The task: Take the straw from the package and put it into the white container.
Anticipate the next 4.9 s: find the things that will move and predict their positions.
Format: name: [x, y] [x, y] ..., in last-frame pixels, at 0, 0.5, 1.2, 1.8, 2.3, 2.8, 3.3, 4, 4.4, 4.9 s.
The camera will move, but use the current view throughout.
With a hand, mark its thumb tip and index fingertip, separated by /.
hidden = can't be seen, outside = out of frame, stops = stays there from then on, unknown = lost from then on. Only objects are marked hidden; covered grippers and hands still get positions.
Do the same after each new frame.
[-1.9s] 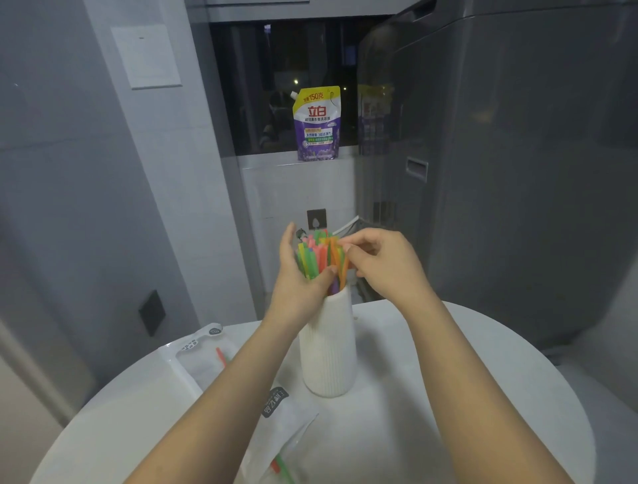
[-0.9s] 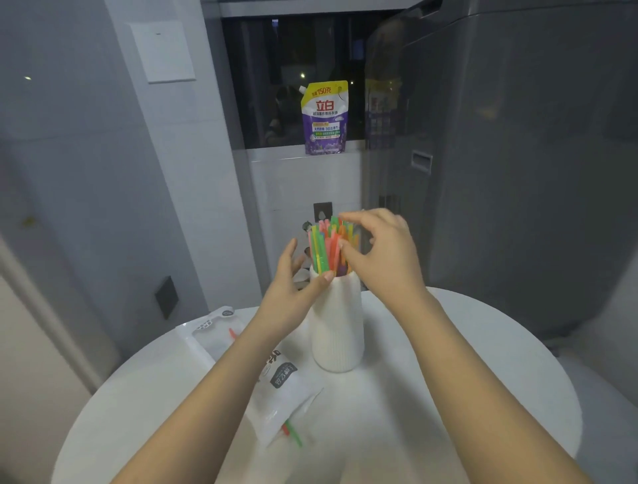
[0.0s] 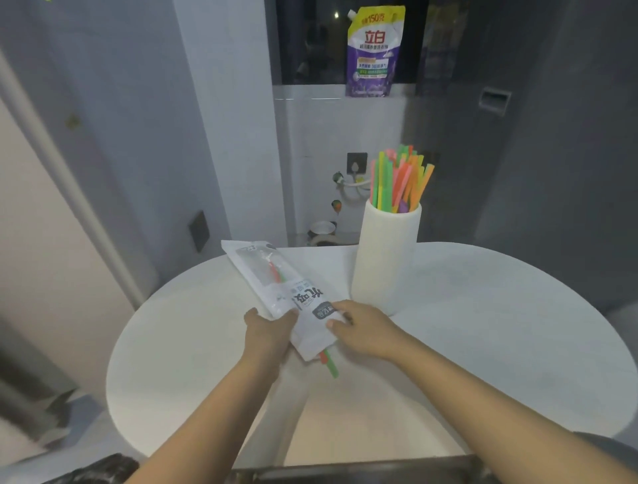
white plastic straw package: [284, 294] [247, 245] [232, 246] [270, 294] stops
pair of green and red straws: [303, 317] [273, 270] [311, 299] [390, 337] [417, 335] [389, 300] [400, 271] [509, 121] [508, 89] [486, 93]
left hand: [294, 308]/[264, 309] [284, 270]/[282, 261] [266, 262]/[255, 258] [288, 304]/[251, 305] [338, 302]/[355, 320] [303, 309]/[319, 310] [305, 305]/[320, 301] [361, 247]/[369, 239] [394, 206]/[375, 172] [394, 208]/[399, 189]
right hand: [328, 319]/[324, 308] [345, 298]/[340, 306] [343, 310]/[342, 331] [477, 328]/[481, 345] [497, 341]/[512, 363] [457, 287]/[455, 288] [440, 244]/[426, 245] [456, 152]/[448, 166] [458, 131]/[451, 144] [441, 139]/[437, 146]

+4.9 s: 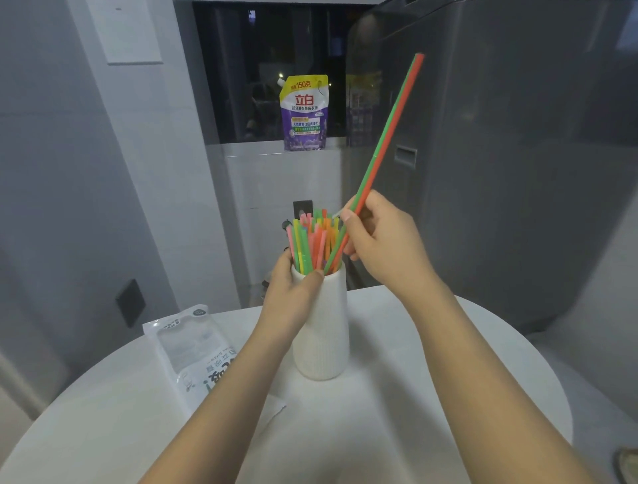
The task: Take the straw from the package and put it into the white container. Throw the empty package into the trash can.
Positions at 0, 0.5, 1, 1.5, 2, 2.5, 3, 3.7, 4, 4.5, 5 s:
white plastic straw package: [206, 371] [206, 371] [206, 371] [206, 371] [206, 371] [206, 371] [206, 371] [204, 380] [178, 405] outside outside
pair of green and red straws: [376, 165] [349, 179] [347, 226] [330, 258] [334, 264] [334, 264] hidden hidden hidden hidden hidden
left hand: [318, 269]/[318, 251] [320, 266]/[321, 258] [318, 263]/[310, 248] [322, 265]/[320, 253] [320, 266]/[319, 253] [313, 249]/[275, 215] [275, 258]/[270, 219] [193, 415]/[172, 403] [177, 438]/[146, 431] outside outside
right hand: [345, 206]/[344, 211] [328, 226]/[329, 227] [326, 233]/[330, 229] [316, 237]/[327, 227] [333, 221]/[327, 213] [332, 225]/[329, 197] [329, 235]/[311, 217] [238, 390]/[244, 371] [217, 415]/[219, 390] outside outside

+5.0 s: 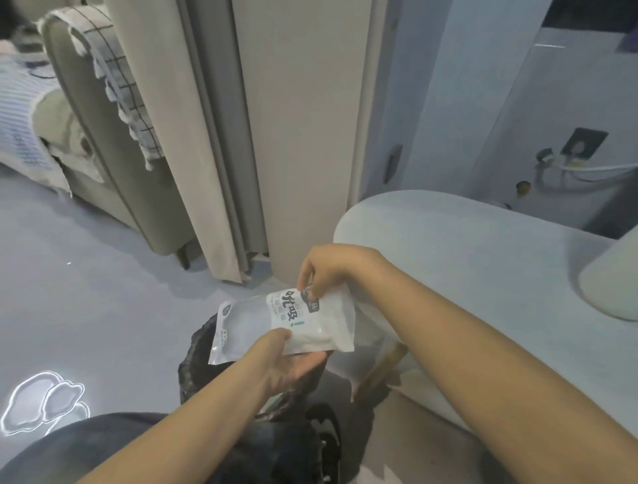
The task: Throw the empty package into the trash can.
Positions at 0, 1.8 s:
white plastic straw package: [281, 323] [292, 365]
left hand: [301, 336]/[310, 339] [282, 327]/[276, 332]
right hand: [310, 296]/[297, 291] [293, 326]/[285, 312]

